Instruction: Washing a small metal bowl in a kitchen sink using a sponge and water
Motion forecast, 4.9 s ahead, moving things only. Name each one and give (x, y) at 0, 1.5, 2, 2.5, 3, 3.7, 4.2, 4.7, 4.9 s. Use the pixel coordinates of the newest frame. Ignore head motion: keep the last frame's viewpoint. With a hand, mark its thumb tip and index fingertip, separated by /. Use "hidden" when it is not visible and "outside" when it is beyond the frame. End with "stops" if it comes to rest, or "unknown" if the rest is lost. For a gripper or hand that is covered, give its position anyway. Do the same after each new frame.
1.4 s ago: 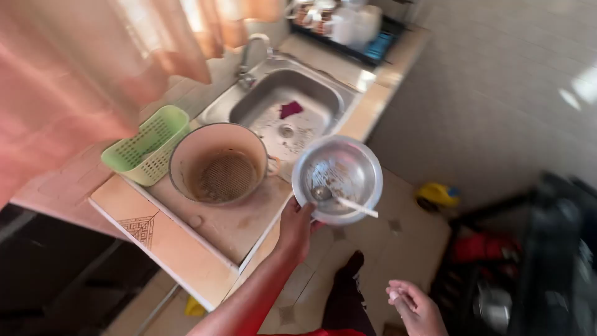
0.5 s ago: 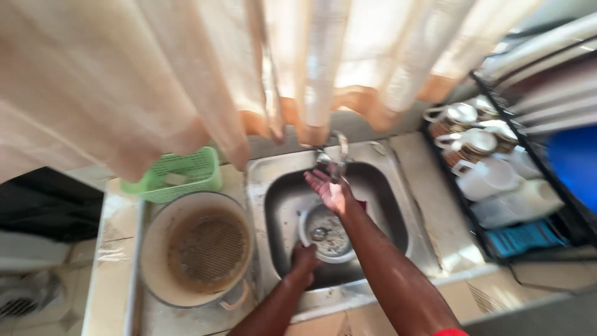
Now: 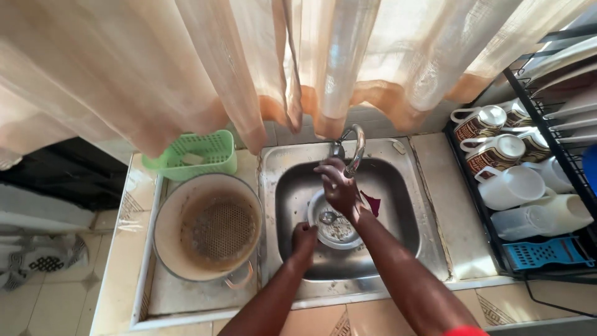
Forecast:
small metal bowl: (338, 220) (343, 204) (332, 212) (326, 205) (329, 198) (336, 212) (328, 200) (320, 209) (321, 206)
metal spoon: (330, 218) hidden (321, 220) (322, 218) (301, 232) hidden hidden hidden (277, 240)
left hand: (316, 228)/(314, 228) (342, 244)/(345, 225) (345, 248)/(346, 225) (328, 242)/(344, 222) (308, 247)/(319, 237) (304, 250)/(314, 238) (304, 231)/(316, 225) (311, 209)/(313, 194) (310, 207)/(319, 191)
right hand: (322, 176)/(315, 171) (366, 198)/(370, 182) (355, 205)/(356, 194) (351, 193)/(351, 187) (355, 187)/(355, 189) (350, 198)/(353, 199) (327, 211)/(324, 210) (321, 193)/(328, 189) (327, 193)/(335, 184)

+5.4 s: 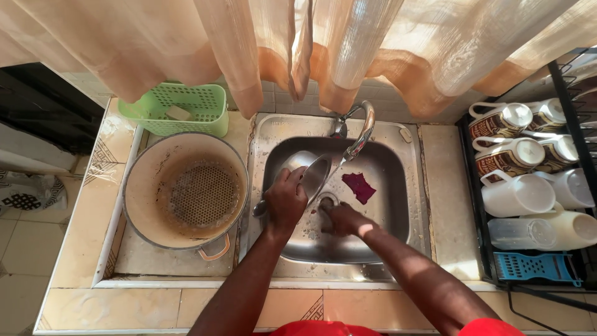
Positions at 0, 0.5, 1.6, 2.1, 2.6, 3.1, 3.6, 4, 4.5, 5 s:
small metal bowl: (307, 177) (312, 180) (321, 180) (328, 173) (324, 177) (331, 176) (329, 175) (329, 176) (328, 177) (336, 177)
metal spoon: (261, 207) (262, 209) hidden hidden (298, 231) stops
left hand: (295, 182)/(306, 169) (298, 184)/(310, 172) (303, 180)/(316, 170) (306, 183)/(310, 168) (304, 184)/(304, 174) (320, 177)/(328, 168) (309, 184)/(321, 161) (304, 184)/(312, 159) (300, 186)/(305, 158) (310, 184)/(315, 154)
right hand: (332, 227)/(334, 222) (309, 247)/(314, 214) (314, 215)/(310, 209) (311, 213)/(309, 203) (321, 211)/(313, 203) (304, 216)/(300, 204) (306, 216)/(305, 206) (299, 212)/(295, 205) (300, 209)/(301, 204) (303, 209)/(302, 203)

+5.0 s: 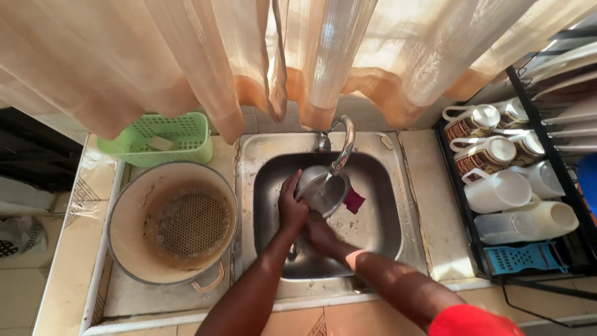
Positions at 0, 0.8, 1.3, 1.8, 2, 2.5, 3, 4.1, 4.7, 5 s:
small metal bowl: (323, 190) (319, 191) (316, 195) (320, 196) (325, 197) (331, 200) (318, 198) (317, 198) (293, 206) (295, 209)
purple scouring sponge: (354, 201) (354, 201) (354, 201) (354, 201) (354, 201) (354, 201) (354, 201) hidden (336, 200) (320, 186)
left hand: (298, 200)/(300, 170) (297, 201)/(303, 176) (296, 197)/(298, 177) (294, 201)/(302, 178) (297, 199)/(314, 178) (308, 196)/(325, 180) (296, 191)/(293, 182) (313, 194)/(314, 199) (304, 237)/(308, 227) (302, 244)/(309, 234)
right hand: (295, 226)/(293, 220) (302, 232)/(305, 217) (302, 214)/(294, 221) (302, 234)/(292, 224) (326, 223)/(319, 215) (331, 228)/(323, 220) (328, 231)/(324, 224) (331, 172)/(328, 180) (344, 198)/(342, 196) (325, 179)/(320, 178)

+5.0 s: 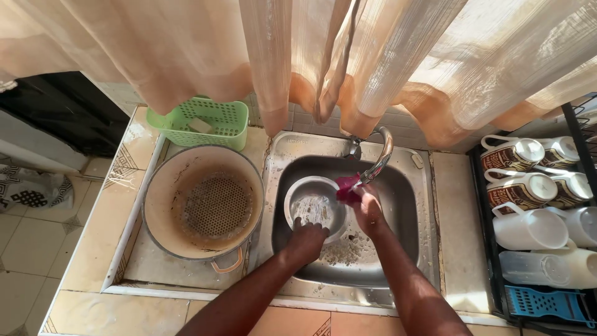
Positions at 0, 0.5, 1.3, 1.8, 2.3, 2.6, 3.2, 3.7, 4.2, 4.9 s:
purple scouring sponge: (349, 189) (341, 188) (342, 198) (338, 196) (348, 199) (350, 199) (353, 198) (356, 197) hidden hidden
small beige soap bar: (200, 125) (200, 125) hidden hidden (329, 200) (327, 199) (322, 196) (319, 195) hidden hidden
left hand: (316, 243)/(325, 235) (277, 227)/(291, 207) (215, 131)/(196, 124) (215, 125)/(199, 120) (329, 187)/(331, 189) (344, 188)/(350, 187) (336, 185)/(348, 189) (320, 184)/(326, 184) (330, 182)/(343, 182) (329, 181)/(329, 183)
right hand: (350, 183)/(346, 182) (339, 178)/(337, 183) (343, 189)/(341, 194) (341, 190)/(342, 185) (346, 189)/(352, 188) (348, 186)/(351, 186) (351, 189)/(342, 182) (373, 177)/(358, 163) (338, 199)/(339, 175) (342, 197)/(345, 168)

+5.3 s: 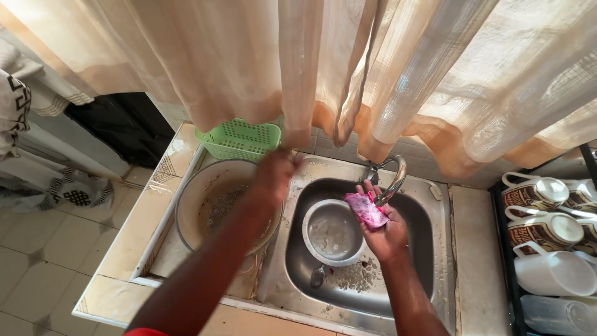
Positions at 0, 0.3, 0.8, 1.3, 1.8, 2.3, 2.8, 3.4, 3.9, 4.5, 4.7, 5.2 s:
small metal bowl: (333, 231) (333, 231) (333, 231) (357, 244) (350, 227) (359, 249) (354, 253) (327, 274) (311, 308) (300, 315) stops
purple scouring sponge: (367, 209) (370, 219) (360, 219) (383, 236) (403, 237) (432, 266) (427, 265) (368, 263) (303, 293) outside stops
left hand: (303, 161)/(295, 159) (240, 122)/(235, 126) (328, 214)/(323, 202) (336, 226)/(338, 217) (327, 224)/(326, 206) (345, 239)/(361, 227) (351, 265)/(373, 269) (299, 293)/(296, 255) (285, 327)/(293, 291) outside/(286, 305) outside/(287, 307) outside/(287, 308)
right hand: (381, 206)/(375, 185) (372, 214)/(368, 202) (363, 214)/(366, 205) (390, 238)/(392, 223) (411, 240)/(414, 224) (443, 267)/(447, 253) (438, 267)/(442, 253) (365, 265)/(371, 258) outside/(310, 314) (393, 203)/(386, 209) (385, 172)/(381, 178) (373, 172)/(370, 175)

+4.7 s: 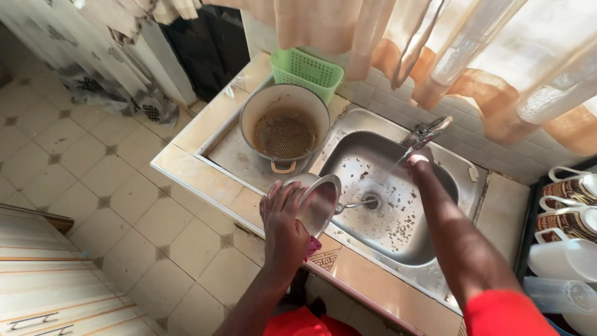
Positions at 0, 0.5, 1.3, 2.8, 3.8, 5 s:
purple scouring sponge: (312, 246) (312, 245) (313, 247) (309, 249) hidden (317, 183)
left hand: (292, 224)/(306, 189) (291, 226)/(306, 189) (292, 224)/(309, 186) (291, 218)/(309, 181) (307, 184)/(308, 165) (305, 183)/(308, 171)
right hand: (422, 144)/(417, 152) (410, 145)/(406, 147) (397, 180)/(391, 186) (408, 191)/(388, 191) (307, 239)/(308, 213) (319, 231)/(312, 203)

